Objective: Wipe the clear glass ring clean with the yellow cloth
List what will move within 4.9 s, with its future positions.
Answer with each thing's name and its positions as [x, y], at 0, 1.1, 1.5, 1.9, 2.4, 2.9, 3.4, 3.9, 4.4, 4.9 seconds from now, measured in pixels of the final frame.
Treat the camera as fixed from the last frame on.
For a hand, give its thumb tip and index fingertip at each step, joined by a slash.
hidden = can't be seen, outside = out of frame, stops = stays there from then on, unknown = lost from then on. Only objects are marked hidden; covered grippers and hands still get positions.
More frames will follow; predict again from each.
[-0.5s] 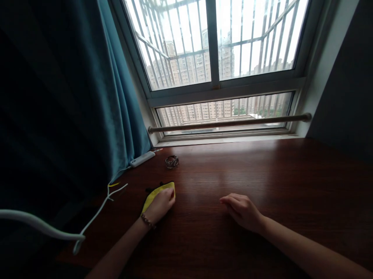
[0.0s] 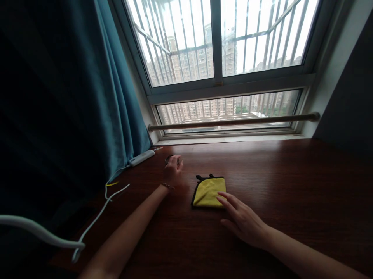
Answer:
yellow cloth with black trim: [210, 192] [241, 191] [237, 195] [231, 196] [236, 201] [238, 204] [234, 201] [236, 208] stops
clear glass ring: [173, 160] [211, 180] [215, 185] [220, 192] [234, 190] [230, 187] [238, 199] [235, 197] [235, 194] [235, 193]
left hand: [183, 163]/[181, 159] [209, 193]/[212, 187] [211, 199]/[218, 194] [214, 209]/[223, 207] [234, 210]/[241, 197] [235, 205]/[227, 174] [236, 215]/[239, 190] [235, 216]/[234, 182] [239, 214]/[233, 177] [234, 208]/[233, 178]
right hand: [225, 221]/[218, 200] [239, 201]/[238, 201] [244, 188]/[240, 190] [233, 194]/[231, 188] [239, 189]/[237, 190] [244, 183]/[237, 189] [237, 194]/[236, 189] [239, 193]/[236, 190] [240, 189]/[238, 191] [239, 189]/[238, 191]

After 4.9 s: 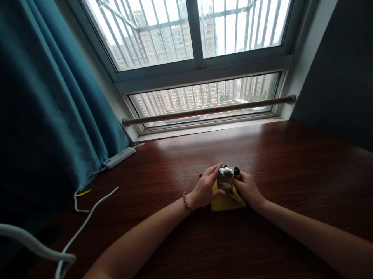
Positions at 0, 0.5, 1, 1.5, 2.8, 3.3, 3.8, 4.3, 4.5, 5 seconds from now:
left hand: [226, 196]/[223, 166] [230, 204]/[227, 168] [229, 197]/[225, 170] [223, 194]/[225, 168] [227, 202]/[222, 166] [230, 199]/[224, 167] [223, 192]/[222, 168] [222, 196]/[223, 165] [229, 207]/[224, 169] [226, 201]/[222, 168]

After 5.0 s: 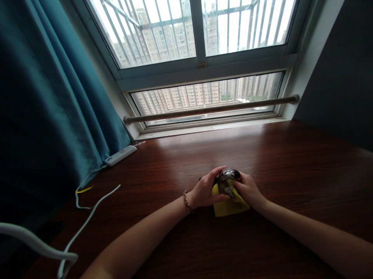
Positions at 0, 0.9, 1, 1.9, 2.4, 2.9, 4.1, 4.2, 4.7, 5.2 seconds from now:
left hand: [228, 200]/[224, 168] [226, 202]/[225, 167] [230, 209]/[225, 169] [227, 204]/[226, 172] [229, 212]/[229, 174] [229, 210]/[228, 175] [230, 206]/[226, 176] stops
right hand: [229, 178]/[227, 179] [229, 178]/[227, 181] [230, 177]/[228, 181] [231, 175]/[229, 180] [228, 186]/[228, 173] [229, 190]/[227, 166] [226, 186]/[229, 195] [226, 185]/[230, 196] [235, 175]/[232, 187] [229, 180]/[229, 191]

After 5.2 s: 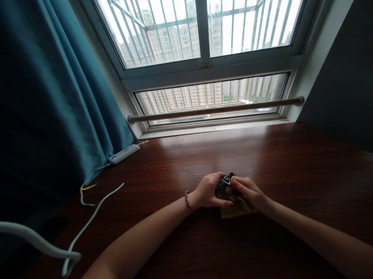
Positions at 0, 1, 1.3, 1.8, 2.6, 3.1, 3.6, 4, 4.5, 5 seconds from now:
yellow cloth with black trim: [237, 202] [225, 189] [226, 189] [230, 189] [231, 190] [228, 190] [223, 182] [223, 178] [231, 183] [230, 190]
clear glass ring: [225, 188] [213, 169] [219, 172] [227, 178] [225, 181] [213, 169] [215, 170] [217, 171] stops
left hand: [232, 207]/[229, 179] [208, 167]/[213, 162] [213, 166]/[222, 165] [219, 174]/[230, 175] [217, 171]/[235, 181] [203, 163]/[223, 173] [209, 164]/[231, 173] [221, 170]/[236, 174] [212, 164]/[230, 176] [208, 162]/[226, 176]
right hand: [232, 181]/[232, 192] [228, 194]/[228, 168] [228, 197]/[234, 167] [234, 185]/[234, 163] [234, 184]/[230, 166] [231, 189]/[225, 168] [227, 215]/[214, 187] [224, 204]/[217, 177] [226, 188]/[226, 165] [229, 182]/[229, 180]

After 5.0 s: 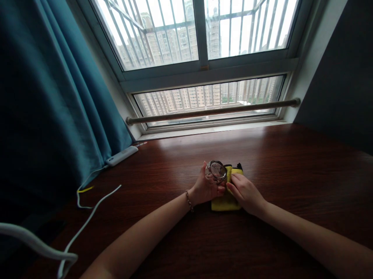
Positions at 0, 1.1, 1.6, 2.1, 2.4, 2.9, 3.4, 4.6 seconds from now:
left hand: [205, 163]/[223, 177] [208, 165]/[228, 177] [215, 168]/[229, 182] [215, 172]/[225, 177] [207, 165]/[221, 177] [210, 167]/[224, 179] [213, 169]/[228, 182] [207, 165]/[223, 176]
right hand: [226, 183]/[227, 181] [232, 191]/[221, 184] [231, 188]/[223, 177] [234, 181]/[227, 172] [232, 184]/[225, 178] [231, 190]/[221, 180] [229, 193]/[221, 178] [227, 189]/[226, 187]

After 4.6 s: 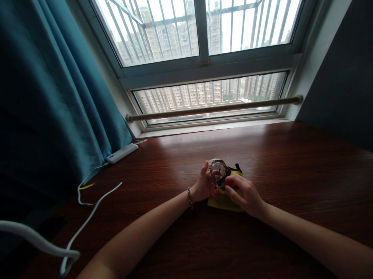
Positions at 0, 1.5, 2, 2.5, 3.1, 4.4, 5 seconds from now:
yellow cloth with black trim: [226, 193] [228, 191] [230, 187] [227, 188] [232, 173] [224, 176] [225, 174]
clear glass ring: [217, 170] [225, 177] [224, 177] [217, 172] [208, 168] [191, 158] [191, 158]
left hand: [207, 163]/[223, 175] [226, 178]/[227, 184] [225, 176]/[230, 180] unknown
right hand: [227, 187]/[226, 185] [230, 194]/[229, 195] [222, 209]/[224, 210] [225, 194]/[228, 192] [259, 152]/[262, 151] [219, 196]/[216, 176] [209, 178]/[218, 161]

